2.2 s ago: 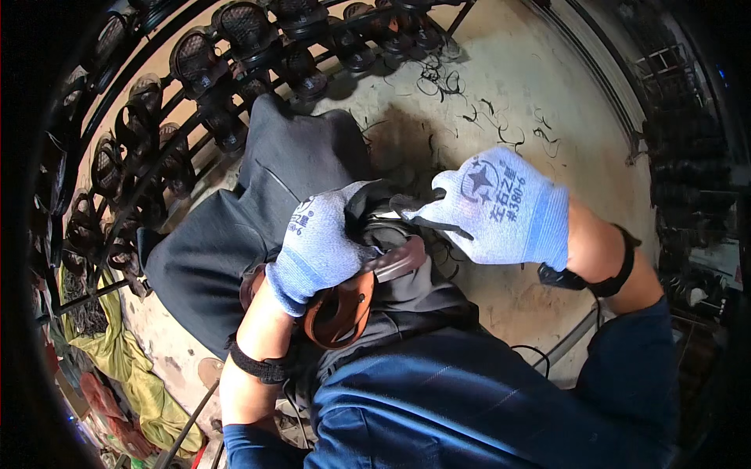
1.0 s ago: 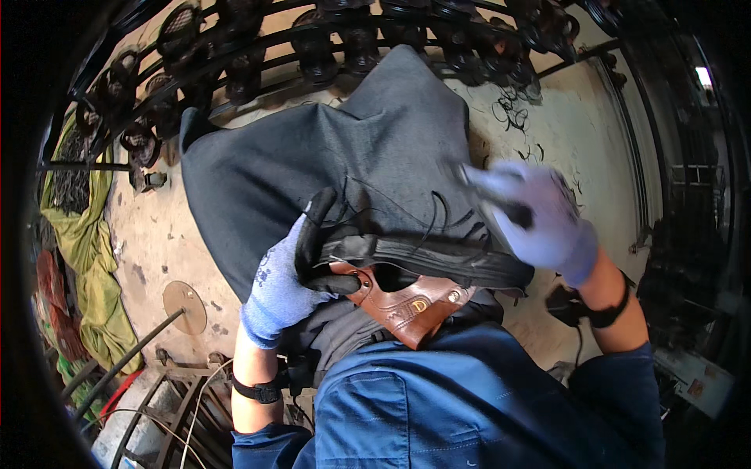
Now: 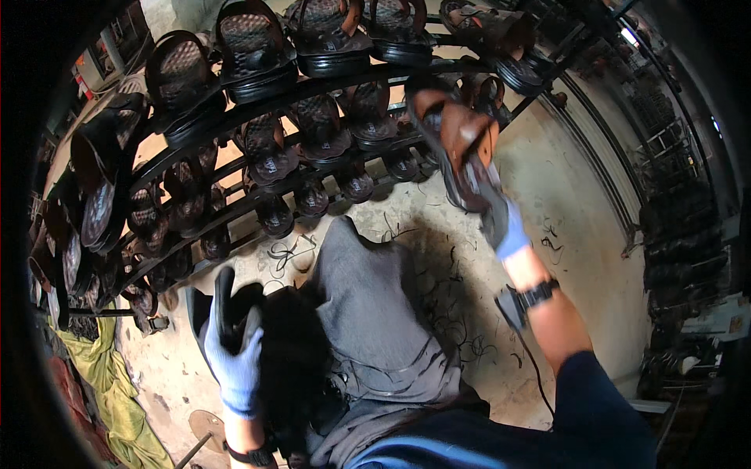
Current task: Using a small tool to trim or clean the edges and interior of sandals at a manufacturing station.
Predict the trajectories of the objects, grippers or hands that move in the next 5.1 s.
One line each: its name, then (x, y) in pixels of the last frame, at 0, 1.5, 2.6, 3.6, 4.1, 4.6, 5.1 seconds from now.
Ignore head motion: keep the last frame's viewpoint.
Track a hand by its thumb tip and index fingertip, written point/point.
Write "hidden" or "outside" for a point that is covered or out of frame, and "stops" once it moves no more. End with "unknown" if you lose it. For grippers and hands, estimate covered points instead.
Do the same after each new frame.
small metal trimming knife: hidden (427, 350) (319, 373) (368, 369) (428, 372) (458, 344) (479, 383)
brown sandal with black sole: (366, 111) (325, 387) (294, 387) (343, 391) (374, 386) (410, 399) (424, 396)
left hand: (256, 319)/(225, 275) (245, 384)/(233, 353) (254, 387)/(227, 341) (327, 391)/(322, 348) (352, 397)/(337, 346) (433, 406)/(367, 323) (437, 390)/(401, 317)
right hand: (482, 186)/(478, 187) (432, 364)/(410, 339) (350, 384)/(324, 378) (423, 381)/(383, 370) (481, 382)/(458, 370) (503, 364)/(480, 359) (517, 398)/(495, 385)

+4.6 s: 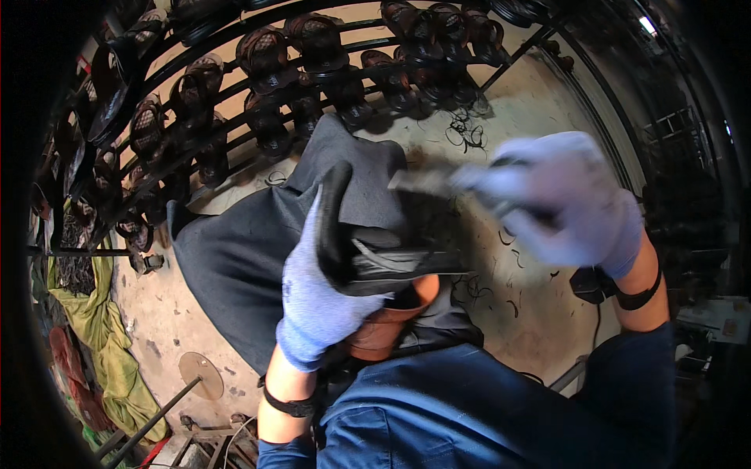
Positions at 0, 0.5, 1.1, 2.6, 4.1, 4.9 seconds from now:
small metal trimming knife: (440, 183) (470, 269) (486, 271) (408, 286) (319, 313) (328, 241)
brown sandal with black sole: (393, 287) (419, 290) (427, 286) (392, 319) (352, 321) (276, 269)
left hand: (415, 275)/(346, 172) (422, 270)/(384, 175) (430, 275)/(386, 176) (377, 309)/(369, 226) (298, 329)/(288, 288) (215, 227)/(223, 193)
right hand: (494, 216)/(466, 200) (515, 295)/(489, 273) (522, 288)/(497, 268) (458, 301)/(451, 295) (363, 309)/(361, 300) (339, 257)/(327, 241)

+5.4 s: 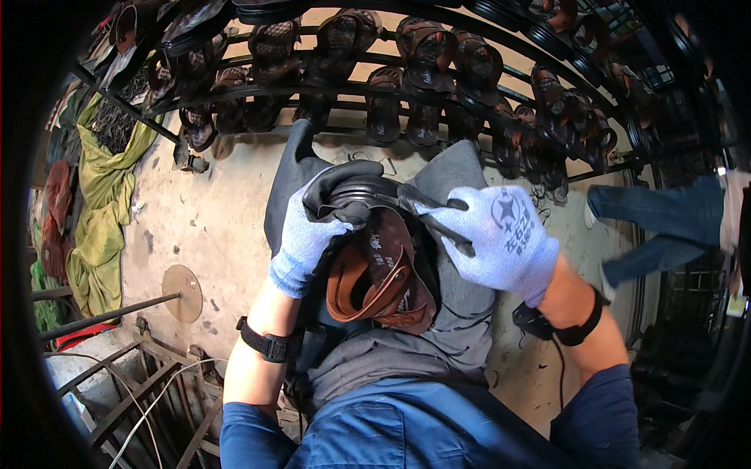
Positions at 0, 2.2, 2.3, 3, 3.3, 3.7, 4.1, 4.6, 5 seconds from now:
small metal trimming knife: (417, 213) (519, 303) (514, 302) (496, 317) (441, 314) (392, 307) (463, 326) (467, 291) hidden
brown sandal with black sole: (381, 258) (466, 320) (469, 320) (454, 331) (428, 334) (418, 339) (415, 349) (418, 324) (523, 144)
left hand: (373, 214)/(366, 168) (500, 319)/(508, 267) (506, 319)/(511, 264) (426, 334)/(440, 266) (390, 334)/(399, 260) (381, 342)/(382, 260) (375, 351)/(369, 281) (364, 312)/(355, 250) (354, 201)/(333, 138)
right hand: (451, 238)/(427, 212) (546, 320)/(535, 312) (542, 322)/(529, 312) (526, 340)/(521, 331) (468, 340)/(469, 329) (440, 328)/(427, 319) (489, 339)/(478, 326) (482, 340)/(477, 278) (540, 209)/(540, 195)

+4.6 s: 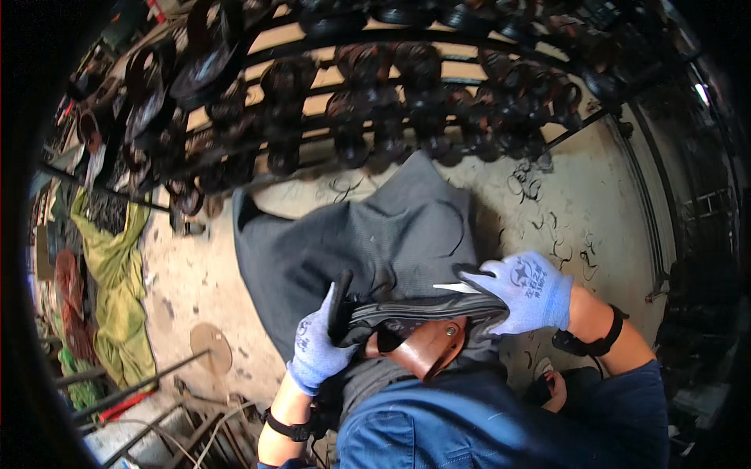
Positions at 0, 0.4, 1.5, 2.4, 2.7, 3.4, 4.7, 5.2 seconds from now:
small metal trimming knife: (458, 287) hidden hidden (386, 286) (369, 266) (395, 266) (524, 291) (538, 303)
brown sandal with black sole: (417, 328) (486, 127) hidden hidden hidden hidden hidden hidden
brown sandal with black sole: (419, 73) (419, 73) (446, 113) (352, 313) (332, 294) (366, 303) (490, 305) (480, 312)
left hand: (366, 327)/(344, 273) (326, 232)/(294, 181) (353, 256)/(334, 211) (297, 290)/(280, 255) (295, 276)/(280, 231) (350, 284)/(330, 232) (498, 298)/(495, 218) (475, 319)/(453, 225)
right hand: (484, 331)/(465, 272) (519, 186)/(518, 172) (492, 177)/(486, 156) (413, 300)/(392, 282) (409, 285)/(383, 266) (445, 281)/(409, 260) (560, 322)/(546, 295) (573, 324)/(553, 296)

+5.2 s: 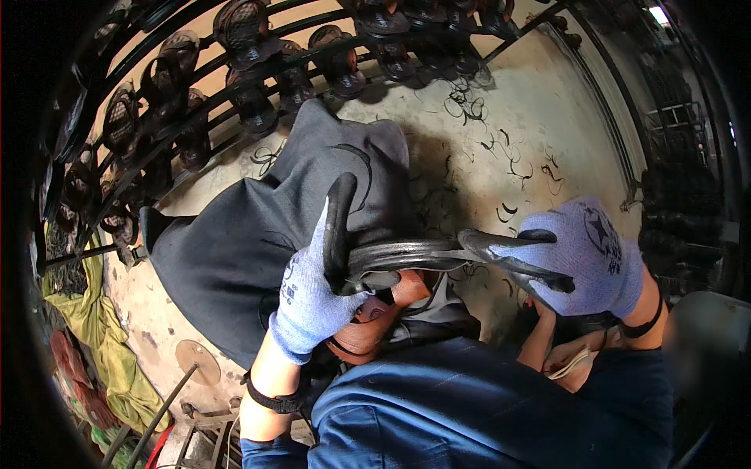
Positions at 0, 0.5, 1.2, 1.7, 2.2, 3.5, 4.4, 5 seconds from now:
small metal trimming knife: (472, 254) (452, 253) (447, 255) (404, 277) (365, 294) (300, 266) (194, 250) (463, 249)
brown sandal with black sole: (387, 287) (372, 302) (374, 308) (375, 318) (366, 333) (263, 293) (249, 293) (376, 277)
left hand: (396, 289)/(334, 182) (363, 287)/(367, 193) (367, 292)/(330, 201) (368, 301)/(316, 218) (354, 328)/(305, 245) (193, 266)/(185, 233) (218, 267)/(190, 217) (417, 224)/(430, 202)
right hand: (527, 274)/(490, 243) (486, 265)/(457, 250) (491, 257)/(461, 241) (455, 278)/(438, 272) (421, 290)/(412, 284) (321, 282)/(291, 261) (225, 241)/(214, 237) (461, 266)/(459, 243)

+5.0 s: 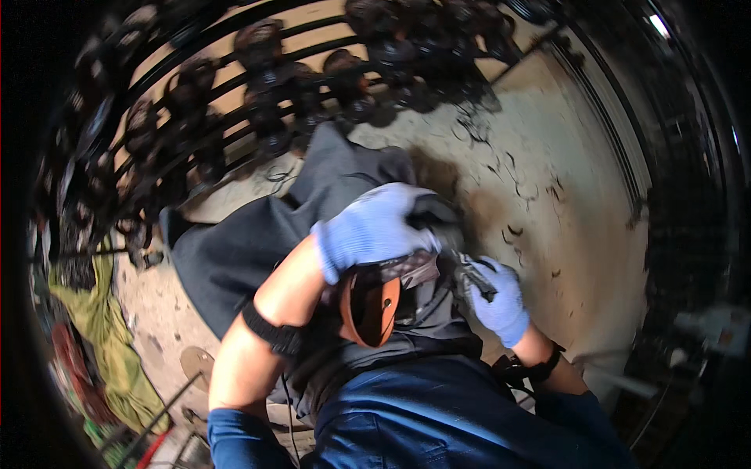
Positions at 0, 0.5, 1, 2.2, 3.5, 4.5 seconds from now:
small metal trimming knife: (467, 267) (452, 251) (451, 258) (347, 300) hidden hidden
brown sandal with black sole: (385, 287) (396, 281) (404, 301) (366, 328) (358, 61) hidden
brown sandal with black sole: (263, 55) (263, 55) (263, 55) (263, 55) (263, 55) (284, 80)
left hand: (424, 241)/(437, 222) (425, 257)/(426, 217) (447, 273)/(439, 208) (340, 338)/(320, 264) (233, 269)/(190, 237) (239, 265)/(211, 239)
right hand: (465, 283)/(463, 262) (472, 272)/(457, 249) (498, 277)/(471, 261) (392, 311)/(393, 303) (380, 77)/(384, 89) (313, 103)/(311, 103)

